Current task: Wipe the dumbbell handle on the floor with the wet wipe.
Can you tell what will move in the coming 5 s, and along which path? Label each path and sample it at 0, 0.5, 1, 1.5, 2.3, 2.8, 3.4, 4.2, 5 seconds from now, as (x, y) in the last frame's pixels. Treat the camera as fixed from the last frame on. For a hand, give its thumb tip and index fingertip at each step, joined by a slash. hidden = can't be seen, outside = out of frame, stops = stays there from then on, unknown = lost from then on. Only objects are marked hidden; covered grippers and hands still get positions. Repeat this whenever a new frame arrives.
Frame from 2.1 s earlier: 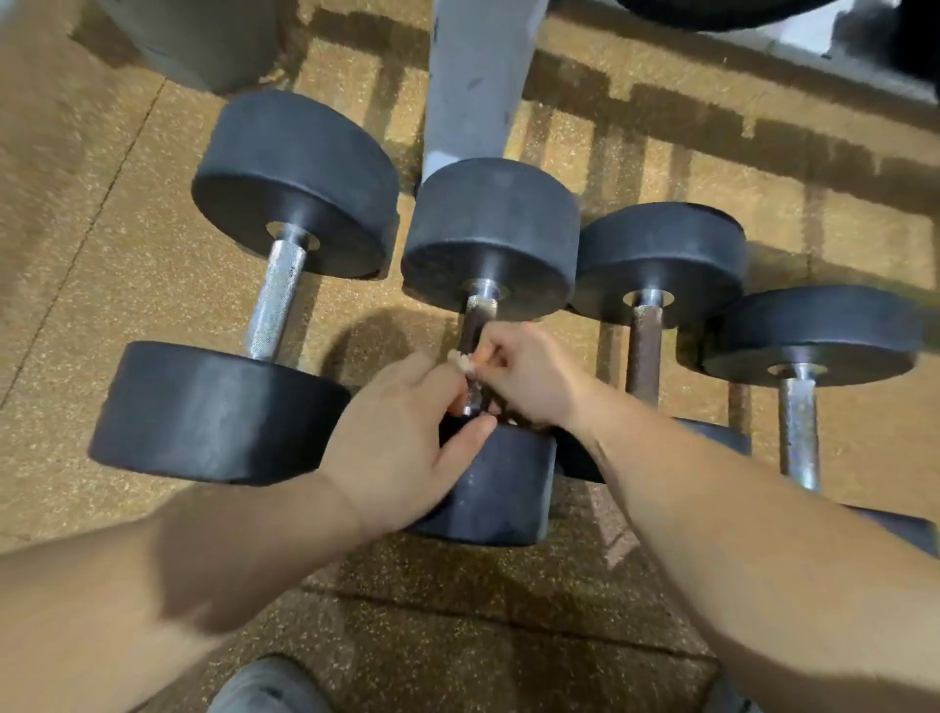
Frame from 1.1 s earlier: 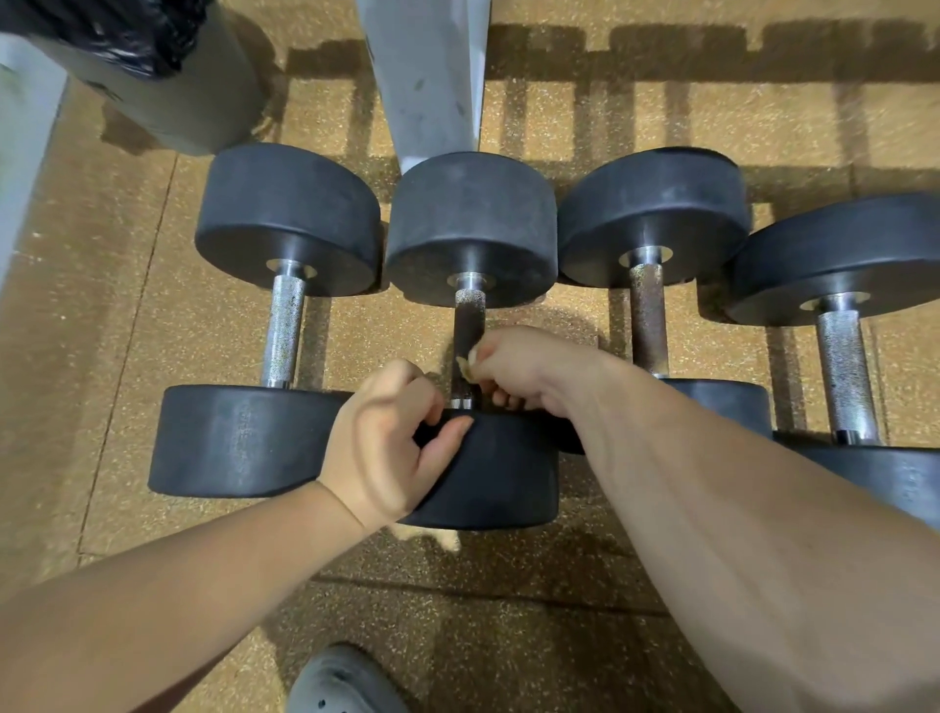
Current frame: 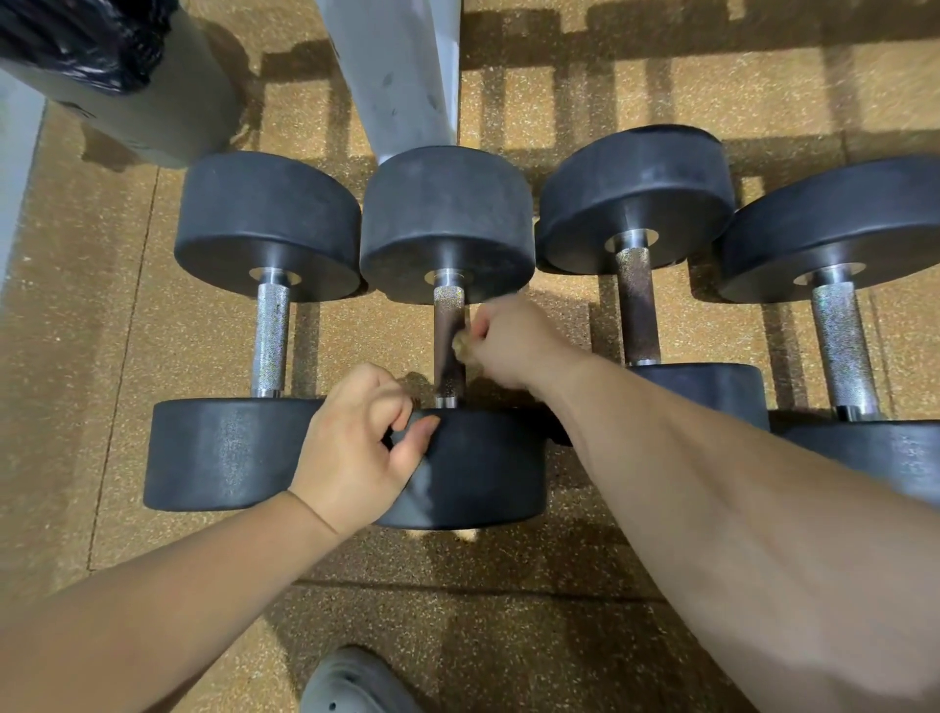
small stained wet wipe: (463, 345) (422, 337) (456, 358) (441, 341) (448, 379) (435, 366) (415, 326) hidden (245, 318)
left hand: (426, 409)/(390, 431) (402, 406)/(371, 431) (390, 408)/(362, 429) (388, 408)/(362, 427) (389, 406)/(365, 424) (392, 402)/(362, 428) (391, 405)/(366, 425) (235, 388)/(209, 411) (208, 404)/(172, 422)
right hand: (463, 342)/(473, 353) (429, 329)/(433, 335) (464, 354)/(459, 354) (452, 332)/(450, 337) (451, 374)/(459, 385) (443, 360)/(446, 364) (429, 323)/(415, 334) (276, 319)/(282, 332) (241, 317)/(270, 320)

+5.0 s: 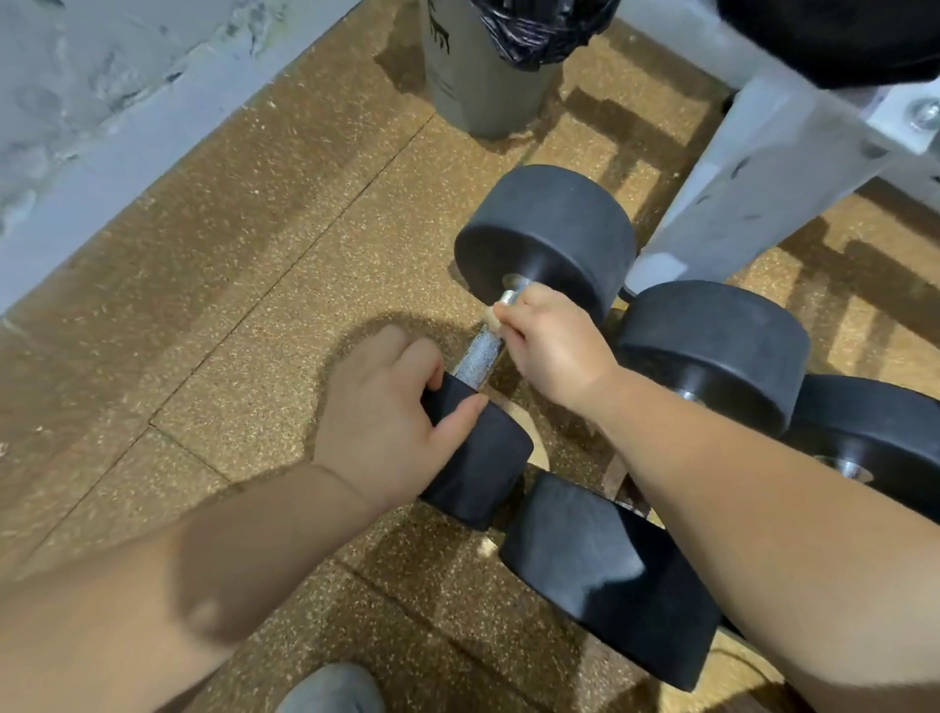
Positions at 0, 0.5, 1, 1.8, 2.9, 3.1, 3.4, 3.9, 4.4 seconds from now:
small stained wet wipe: (493, 316) (490, 315) (486, 315) (493, 317) (489, 331) (496, 315) (508, 292) (484, 325) (485, 303)
black dumbbell with shiny chrome handle: (482, 353) (488, 346) (483, 354) (492, 361) (489, 357) (482, 351) (489, 336) (486, 340) (474, 335)
left hand: (475, 396)/(427, 389) (478, 398)/(432, 393) (472, 406)/(432, 391) (480, 425)/(455, 425) (494, 417)/(459, 382) (477, 407)/(440, 372) (474, 356)/(446, 355) (473, 358)/(427, 369) (436, 348)/(397, 350)
right hand: (496, 316)/(508, 331) (465, 377)/(465, 381) (487, 310)/(499, 324) (504, 321)/(515, 333) (504, 333)/(509, 342) (492, 341)/(502, 349) (518, 301)/(528, 313) (491, 340)/(497, 344) (500, 314)/(503, 317)

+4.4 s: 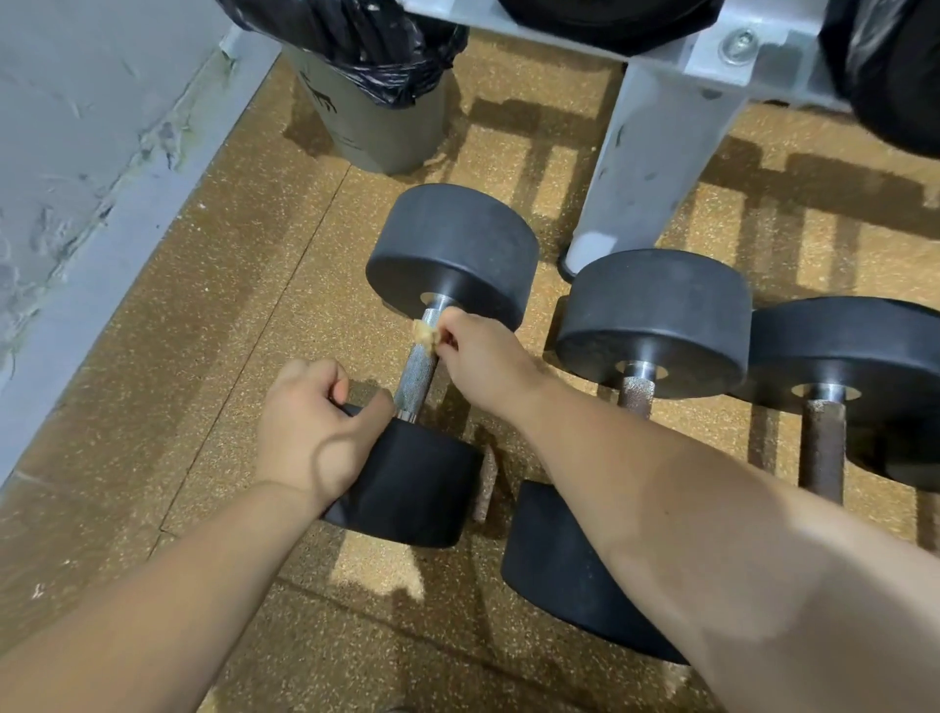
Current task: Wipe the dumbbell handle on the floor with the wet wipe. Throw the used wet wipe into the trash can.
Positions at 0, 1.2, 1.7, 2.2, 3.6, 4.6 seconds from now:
small stained wet wipe: (423, 334) (410, 331) (392, 374) (432, 316) hidden hidden
black dumbbell with shiny chrome handle: (419, 368) (397, 367) (406, 362) (428, 374) (442, 349) (442, 349)
left hand: (379, 393)/(337, 408) (343, 385)/(299, 400) (355, 386)/(316, 401) (429, 407)/(379, 424) (660, 285)/(582, 377) unknown
right hand: (440, 339)/(444, 342) (421, 352)/(423, 356) (412, 381)/(413, 388) (446, 318)/(444, 325) unknown

